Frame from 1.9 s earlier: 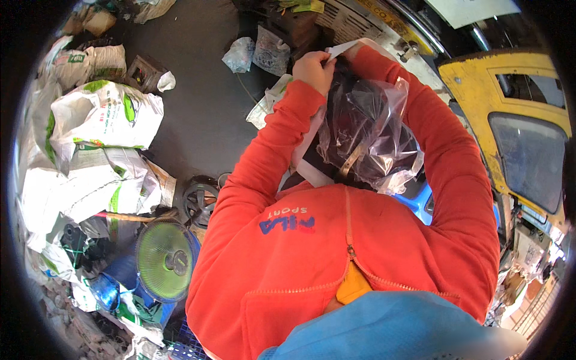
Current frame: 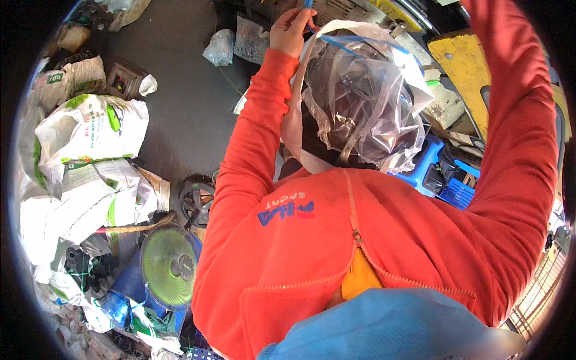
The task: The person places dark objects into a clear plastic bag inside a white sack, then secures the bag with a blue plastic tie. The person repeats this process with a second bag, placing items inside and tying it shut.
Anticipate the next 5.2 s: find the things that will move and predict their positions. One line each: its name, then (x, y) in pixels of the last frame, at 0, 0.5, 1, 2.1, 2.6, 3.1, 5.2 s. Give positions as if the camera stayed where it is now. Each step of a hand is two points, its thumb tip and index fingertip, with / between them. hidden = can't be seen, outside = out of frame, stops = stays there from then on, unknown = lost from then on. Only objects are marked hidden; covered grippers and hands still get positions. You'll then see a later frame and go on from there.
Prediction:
blue plastic string: (313, 25) (329, 43) (373, 82) (344, 53) (357, 53) (374, 43) (287, 102)
white woven sack: (293, 126) (293, 126) (293, 126) (293, 126) (293, 126) (293, 126) (294, 171)
left hand: (307, 14)/(314, 18) (296, 8)/(303, 10) (280, 2)/(284, 7) (315, 41)/(326, 43) (362, 41)/(364, 43) (396, 61)/(396, 61) (288, 122)/(264, 120)

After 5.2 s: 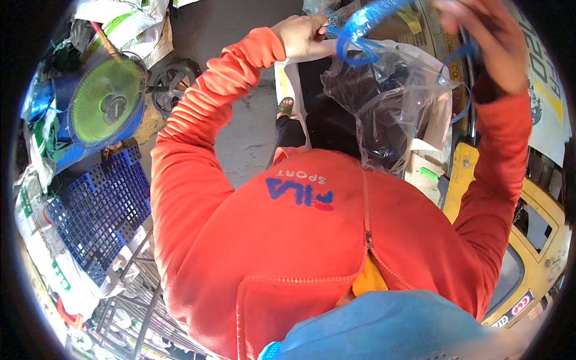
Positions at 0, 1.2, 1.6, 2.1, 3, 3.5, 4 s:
blue plastic string: (358, 29) (342, 18) (333, 7) (328, 12) (326, 4) (357, 16) outside
white woven sack: (292, 90) (306, 94) (307, 90) (308, 82) (307, 74) (325, 167) (325, 167)
left hand: (333, 52)/(316, 37) (325, 25)/(324, 17) (327, 22)/(322, 17) (326, 23)/(323, 18) (331, 22)/(333, 21) outside/(331, 6) outside
right hand: (477, 27)/(471, 8) (349, 35)/(342, 35) (338, 21)/(331, 30) (354, 33)/(347, 37) (354, 33)/(341, 30) outside (509, 45)/(497, 42)

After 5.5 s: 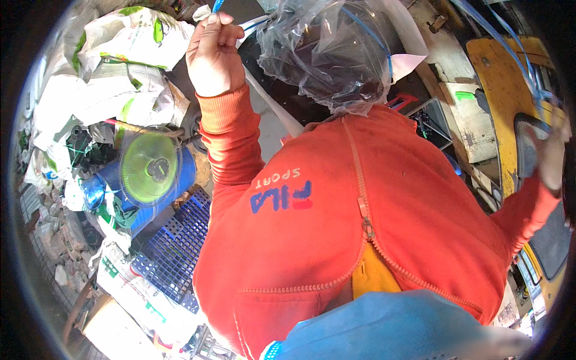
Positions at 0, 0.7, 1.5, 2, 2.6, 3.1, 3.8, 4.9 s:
blue plastic string: (219, 5) (263, 16) (315, 54) (317, 60) (325, 54) (327, 61) (344, 83) (345, 56)
clear plastic bag of dark objects: (326, 54) (326, 50) (336, 67) (334, 67) (342, 58) (338, 69) (327, 53) (327, 53)
white woven sack: (275, 106) (275, 106) (275, 106) (275, 106) (320, 147) (317, 135) (316, 135) (317, 117)
left hand: (211, 22)/(227, 20) (254, 44)/(267, 48) (311, 72)/(317, 80) (315, 63)/(318, 73) (317, 69)/(323, 77) (319, 79)/(323, 87) (335, 104)/(331, 100) (329, 83)/(330, 79)
right hand: (521, 119)/(532, 98) (358, 104)/(364, 73) (358, 97)/(370, 69) (359, 100)/(375, 74) (353, 117)/(357, 109) (348, 124)/(340, 116) (337, 128)/(338, 119) (329, 101)/(333, 96)

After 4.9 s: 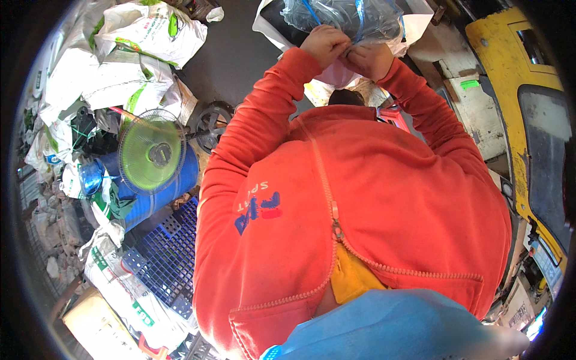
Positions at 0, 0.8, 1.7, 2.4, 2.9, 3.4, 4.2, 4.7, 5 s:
blue plastic string: (360, 22) (355, 22) (366, 40) (350, 95) (343, 93) (342, 87) (345, 90) stops
white woven sack: (335, 76) (341, 79) (377, 85) stops
left hand: (346, 46)/(346, 44) (344, 53)/(343, 50) (336, 50)/(336, 54) (352, 89)/(348, 71) (353, 79)/(346, 75) (354, 74)/(346, 71) (358, 76)/(348, 72) stops
right hand: (346, 63)/(350, 58) (371, 71)/(361, 63) unknown

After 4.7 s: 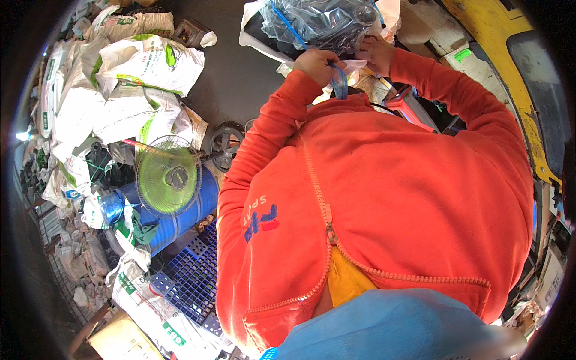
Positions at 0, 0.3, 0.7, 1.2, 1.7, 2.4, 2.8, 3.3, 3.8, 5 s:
blue plastic string: (339, 81) (340, 83) (338, 82) (360, 51) (356, 51) (378, 75) (375, 74) (349, 51) (350, 54) (374, 68)
left hand: (343, 67)/(337, 66) (344, 70)/(336, 66) (343, 72)/(336, 67) (341, 50)/(342, 45) (339, 51)/(341, 47) (349, 49)/(361, 45) (348, 64)/(347, 59) (328, 54)/(328, 46) (321, 63)/(328, 56) (342, 56)/(345, 50)
right hand: (369, 66)/(354, 58) (378, 76)/(374, 66) (366, 66)/(359, 66) (395, 67)/(386, 65) (375, 68)/(367, 65) (411, 70)/(412, 80) (370, 80)/(375, 57) (359, 63)/(354, 63) (361, 62)/(357, 67) (381, 47)/(373, 48)

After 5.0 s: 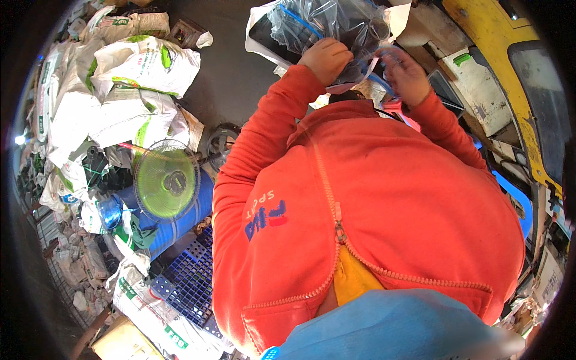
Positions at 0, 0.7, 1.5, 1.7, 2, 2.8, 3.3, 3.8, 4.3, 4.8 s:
blue plastic string: (378, 79) (397, 36) (357, 8) outside (357, 5) outside outside outside outside outside
left hand: (345, 65)/(349, 58) (382, 59)/(381, 68) (359, 21)/(373, 39) (347, 22)/(360, 44) (355, 36)/(366, 64) (267, 10)/(306, 28) outside/(272, 6) outside/(290, 18) outside/(297, 7) outside
right hand: (386, 58)/(377, 58) outside unknown

